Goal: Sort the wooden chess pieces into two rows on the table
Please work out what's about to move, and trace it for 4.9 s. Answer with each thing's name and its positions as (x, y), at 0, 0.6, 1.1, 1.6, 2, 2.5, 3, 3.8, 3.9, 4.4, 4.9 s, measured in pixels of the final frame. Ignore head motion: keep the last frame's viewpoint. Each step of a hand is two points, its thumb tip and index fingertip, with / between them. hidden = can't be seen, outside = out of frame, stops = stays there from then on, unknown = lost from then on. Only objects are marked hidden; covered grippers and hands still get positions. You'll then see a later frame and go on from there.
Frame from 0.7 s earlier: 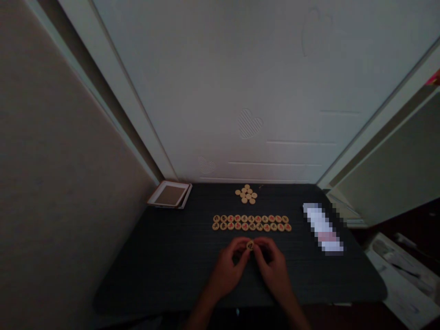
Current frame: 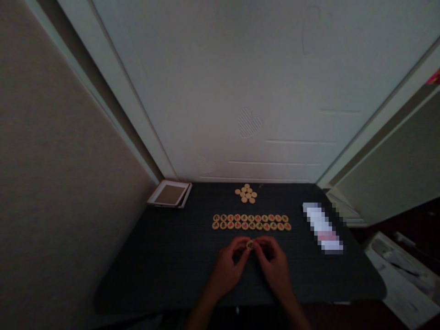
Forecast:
round wooden chess piece: (250, 245) (250, 246) (251, 247) (249, 245) (250, 247) (249, 246) (232, 223) (208, 216) stops
left hand: (251, 250)/(252, 241) (251, 251)/(255, 240) (252, 251)/(255, 242) (251, 252)/(253, 239) (251, 253)/(254, 242) (251, 251)/(253, 241) (235, 224)/(234, 220) (208, 215)/(208, 214) (209, 215)/(208, 214) (208, 215)/(208, 214) (205, 214)/(205, 212)
right hand: (256, 245)/(256, 243) (253, 247)/(255, 242) (256, 246)/(255, 242) (254, 246)/(254, 241) (253, 247)/(255, 244) (256, 246)/(254, 243) (256, 245)/(257, 247) (257, 244)/(256, 252) (259, 243)/(256, 251) (252, 193)/(251, 192) (244, 185)/(251, 185)

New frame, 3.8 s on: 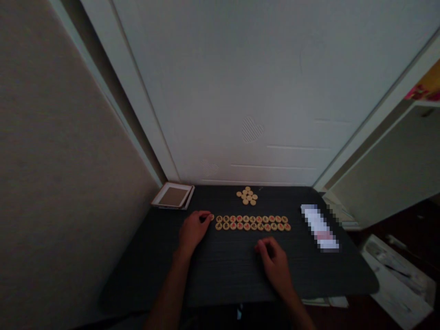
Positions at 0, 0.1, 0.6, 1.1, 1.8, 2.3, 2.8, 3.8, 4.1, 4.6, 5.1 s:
round wooden chess piece: (248, 189) (248, 189) (248, 189) (246, 188) (256, 224) (249, 242) (249, 247) (250, 245) (250, 242) (249, 244) (249, 246)
left hand: (212, 216)/(211, 216) (212, 217)/(211, 216) (212, 216)/(211, 216) (208, 215)/(208, 214) (222, 220)/(223, 219) (251, 244)/(251, 245) (248, 245)/(250, 244) (209, 230)/(214, 218) (209, 229)/(214, 216) (251, 246)/(250, 245) (248, 246)/(250, 246)
right hand: (260, 243)/(258, 251) (261, 242)/(259, 250) (254, 195)/(252, 194) (245, 188)/(251, 188) (259, 221)/(254, 218) (254, 246)/(246, 239) (249, 252)/(246, 244) (251, 250)/(247, 244) (251, 250)/(248, 247) (251, 251)/(249, 241) (250, 249)/(246, 243)

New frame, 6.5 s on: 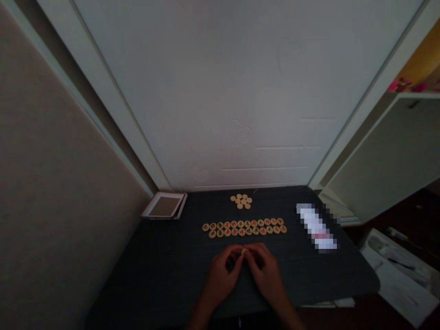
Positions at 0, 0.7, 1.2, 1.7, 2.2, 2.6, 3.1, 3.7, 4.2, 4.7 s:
round wooden chess piece: (244, 252) (245, 253) (245, 252) (243, 253) (244, 253) (243, 253) (244, 254) (239, 253) (202, 235) (203, 237)
left hand: (243, 256)/(246, 251) (243, 257)/(246, 251) (243, 257)/(246, 251) (242, 254)/(243, 252) (242, 253)/(244, 252) (244, 257)/(246, 251) (245, 260)/(246, 252) (242, 256)/(246, 251) (204, 240)/(206, 236) (204, 237)/(203, 235)

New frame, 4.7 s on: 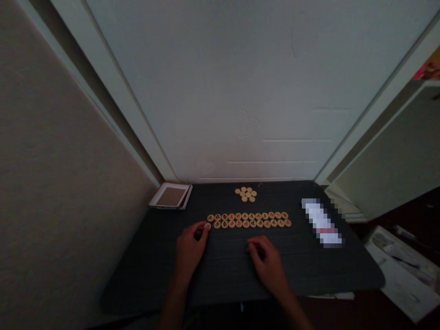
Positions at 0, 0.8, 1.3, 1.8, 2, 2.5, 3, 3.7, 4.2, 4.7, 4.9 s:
round wooden chess piece: (249, 190) (249, 190) (249, 190) (249, 190) (249, 190) (248, 189) (248, 188) (250, 240) (248, 238) (244, 243) (245, 241)
left hand: (209, 227)/(207, 225) (209, 231)/(208, 225) (223, 237)/(222, 231) (235, 245)/(236, 241) (235, 245)/(237, 242) (236, 245)/(238, 243) (236, 245)/(238, 245) (236, 245)/(239, 244) (245, 241)/(248, 239) (248, 246)/(247, 244) (246, 244)/(248, 243)
right hand: (252, 246)/(248, 244) (251, 246)/(247, 244) (255, 205)/(252, 202) (246, 188)/(248, 184) unknown

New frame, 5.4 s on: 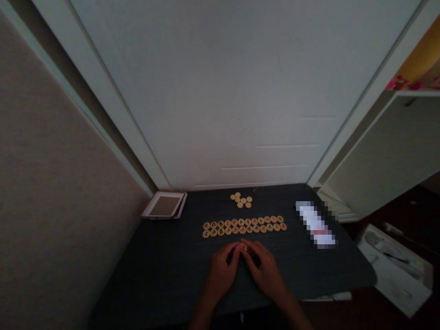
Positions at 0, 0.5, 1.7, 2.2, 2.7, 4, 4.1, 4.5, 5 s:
round wooden chess piece: (243, 248) (244, 245) (244, 246) (245, 246) (244, 247) (244, 247) (244, 247) (244, 247) (207, 225)
left hand: (240, 248)/(244, 245) (244, 251)/(244, 243) (242, 250)/(245, 244) (245, 251)/(246, 246) (242, 249)/(244, 247) (244, 250)/(245, 248) (243, 250)/(245, 248) (243, 251)/(245, 244) (205, 224)/(204, 223)

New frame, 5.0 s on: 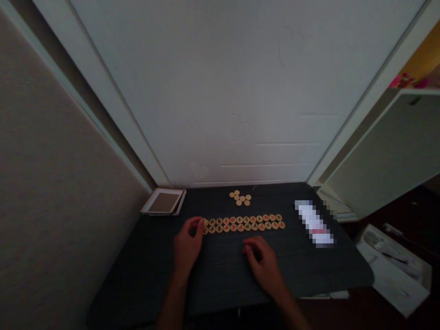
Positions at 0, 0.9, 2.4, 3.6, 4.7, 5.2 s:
round wooden chess piece: (232, 195) (232, 195) (227, 196) (244, 247) (241, 244) (243, 247)
left hand: (203, 222)/(202, 220) (198, 221)/(196, 222) (227, 201)/(230, 195) (243, 247)/(244, 242) (244, 248)/(241, 243) (242, 246)/(240, 245)
right hand: (248, 248)/(244, 245) (247, 249)/(243, 246) (266, 239)/(263, 238) (246, 250)/(243, 245) (247, 250)/(243, 245) (244, 254)/(242, 244)

